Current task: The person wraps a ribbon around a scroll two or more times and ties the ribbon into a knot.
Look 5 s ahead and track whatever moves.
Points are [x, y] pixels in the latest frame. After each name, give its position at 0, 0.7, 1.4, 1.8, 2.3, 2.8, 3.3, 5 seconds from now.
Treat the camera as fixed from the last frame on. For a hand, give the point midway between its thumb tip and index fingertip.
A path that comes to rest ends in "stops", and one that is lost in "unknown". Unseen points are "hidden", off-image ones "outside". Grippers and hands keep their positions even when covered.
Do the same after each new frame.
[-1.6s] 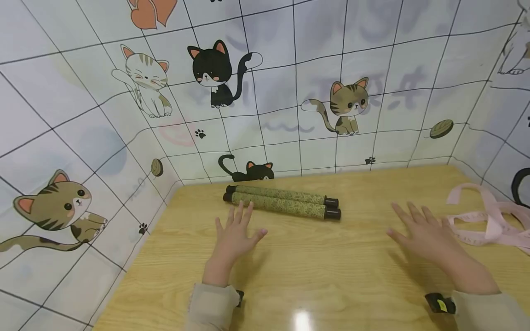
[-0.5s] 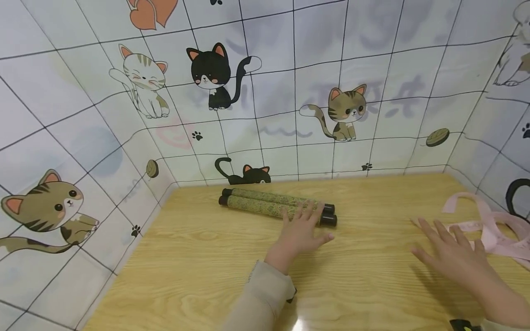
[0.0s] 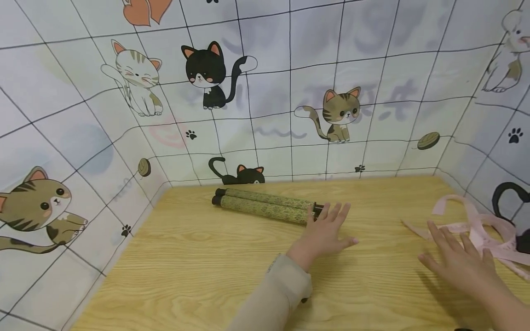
pink printed ribbon: [478, 232] [478, 232] [484, 236] [484, 235] [490, 247] [487, 249] [475, 251] [301, 252]
left hand: [358, 220] [383, 224] [399, 233] [406, 237] [417, 248] [391, 249] [335, 234] [144, 247]
right hand: [428, 235] [439, 239] [440, 246] [435, 249] [407, 246] [395, 256] [383, 264] [407, 259]

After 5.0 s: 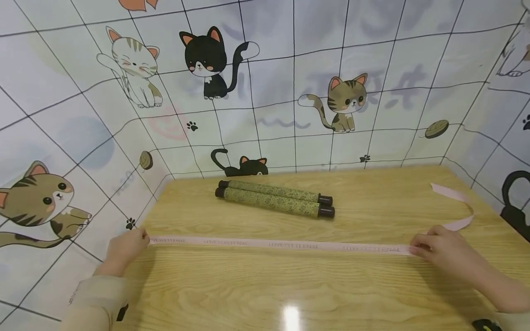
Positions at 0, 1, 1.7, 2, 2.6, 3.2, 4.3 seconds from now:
pink printed ribbon: [306, 246] [328, 246] [324, 269] [323, 271] [319, 276] stops
left hand: [148, 241] [123, 250] [121, 255] unknown

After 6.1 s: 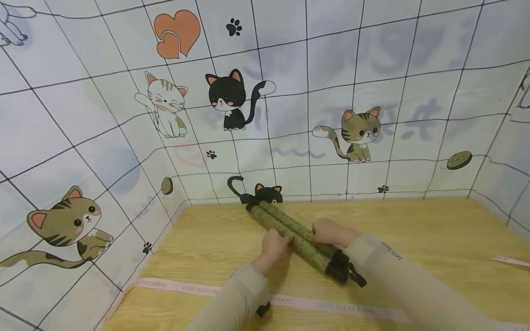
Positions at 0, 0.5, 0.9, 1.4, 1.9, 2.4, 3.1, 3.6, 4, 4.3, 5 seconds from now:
green patterned scroll with black ends: [293, 237] [298, 239] [301, 246] [309, 249] [328, 273] [339, 289] stops
pink printed ribbon: [325, 305] [325, 305] [325, 305] [325, 305] [325, 305] [325, 305] [325, 305] [375, 314] [371, 306] [368, 298] [373, 294]
left hand: [290, 235] [290, 236] [296, 242] [300, 240] [321, 264] [330, 285] [314, 297] [312, 298] [309, 287] [309, 281] [292, 262]
right hand: [318, 240] [314, 237] [317, 250] [321, 254] [343, 289] [352, 314] [375, 309] [373, 300] [368, 291] [365, 284] [393, 275]

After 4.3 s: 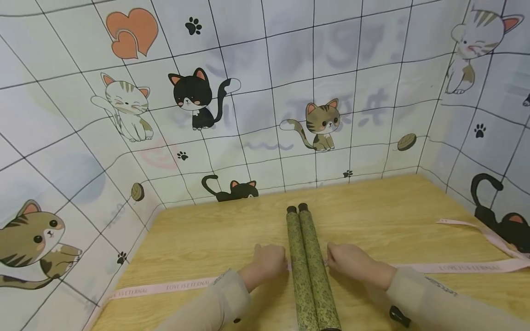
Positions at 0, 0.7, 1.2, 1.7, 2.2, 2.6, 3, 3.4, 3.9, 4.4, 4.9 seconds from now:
pink printed ribbon: [326, 263] [331, 259] [336, 260] [336, 256] [337, 251] [338, 245] [344, 236] [339, 233] [331, 227] [317, 224] [321, 225]
left hand: [286, 265] [269, 250] [260, 227] [260, 212] [261, 198] [268, 187] [295, 181] [321, 187] [325, 193] [310, 184] [308, 184]
right hand: [335, 260] [357, 249] [371, 228] [356, 204] [350, 193] [343, 179] [334, 167] [325, 169] [322, 169] [322, 197] [311, 198]

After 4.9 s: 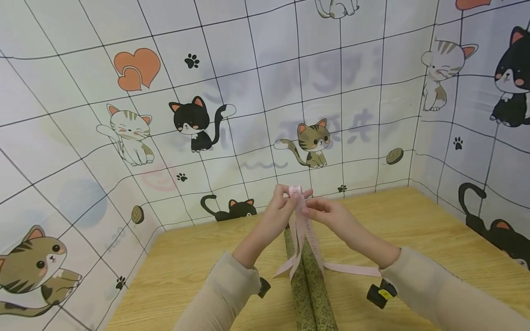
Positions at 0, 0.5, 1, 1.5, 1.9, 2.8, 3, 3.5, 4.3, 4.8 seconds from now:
pink printed ribbon: [303, 222] [302, 221] [302, 220] [306, 221] [310, 225] [317, 226] [316, 226] [313, 225] [305, 221] [304, 218]
left hand: [301, 196] [295, 201] [296, 202] [290, 201] [298, 205] [305, 225] [309, 223] [313, 224] [300, 224] [295, 221]
right hand: [304, 209] [305, 207] [308, 204] [314, 205] [315, 208] [323, 212] [321, 213] [317, 214] stops

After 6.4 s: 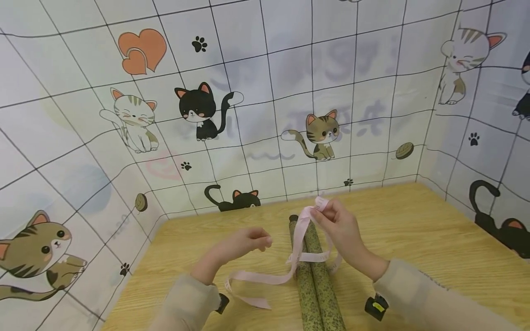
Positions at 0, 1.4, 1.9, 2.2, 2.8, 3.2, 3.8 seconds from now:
pink printed ribbon: [302, 228] [307, 224] [303, 225] [304, 227] [307, 239] [307, 248] [310, 260]
left hand: [276, 242] [281, 223] [263, 226] [258, 229] [243, 241] [233, 250] [222, 261]
right hand: [319, 214] [329, 206] [347, 203] [361, 201] [381, 214] [392, 223] [405, 234]

